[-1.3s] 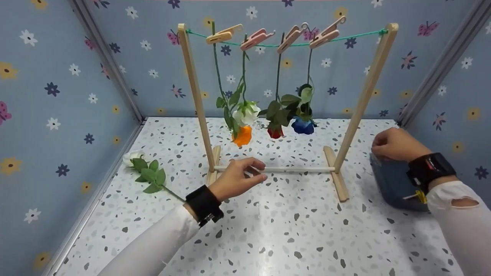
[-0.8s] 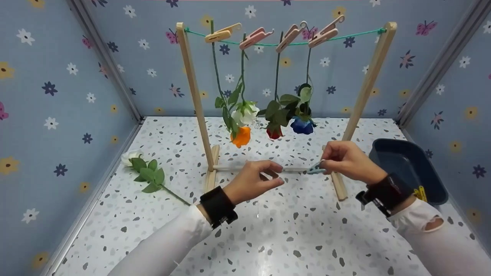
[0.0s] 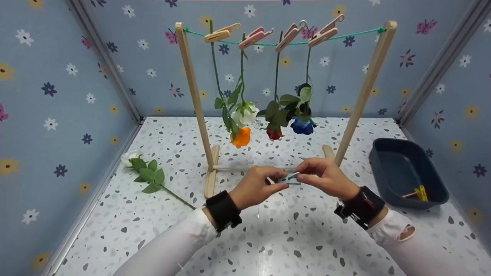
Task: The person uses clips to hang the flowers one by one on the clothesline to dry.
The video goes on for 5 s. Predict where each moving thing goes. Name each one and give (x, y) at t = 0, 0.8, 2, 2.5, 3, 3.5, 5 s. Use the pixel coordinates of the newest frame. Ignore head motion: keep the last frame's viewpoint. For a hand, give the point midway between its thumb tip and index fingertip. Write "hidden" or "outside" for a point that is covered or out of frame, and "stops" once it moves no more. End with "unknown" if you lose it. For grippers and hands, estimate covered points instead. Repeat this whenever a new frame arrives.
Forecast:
white rose with leafy stem: (154, 179) (154, 179) (154, 179) (154, 176) (155, 175) (175, 168) (322, 117)
light blue clothespin: (291, 179) (285, 180) (291, 179) (291, 179) (294, 178) (297, 168) (367, 64)
left hand: (283, 179) (277, 179) (195, 191) (174, 191) (171, 185) (199, 164) (322, 93)
right hand: (290, 174) (284, 177) (291, 176) (292, 176) (294, 175) (299, 165) (370, 59)

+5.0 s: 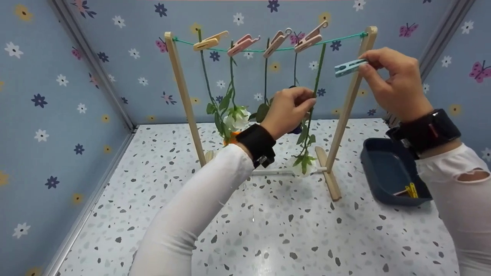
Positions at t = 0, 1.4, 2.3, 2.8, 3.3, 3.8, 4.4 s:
white rose with leafy stem: (310, 120) (324, 99) (323, 97) (324, 97) (321, 96) (322, 98) hidden
light blue clothespin: (351, 67) (348, 31) (344, 33) (344, 33) (344, 34) (345, 34) hidden
left hand: (310, 97) (324, 71) stops
right hand: (354, 63) (351, 20) (346, 24) stops

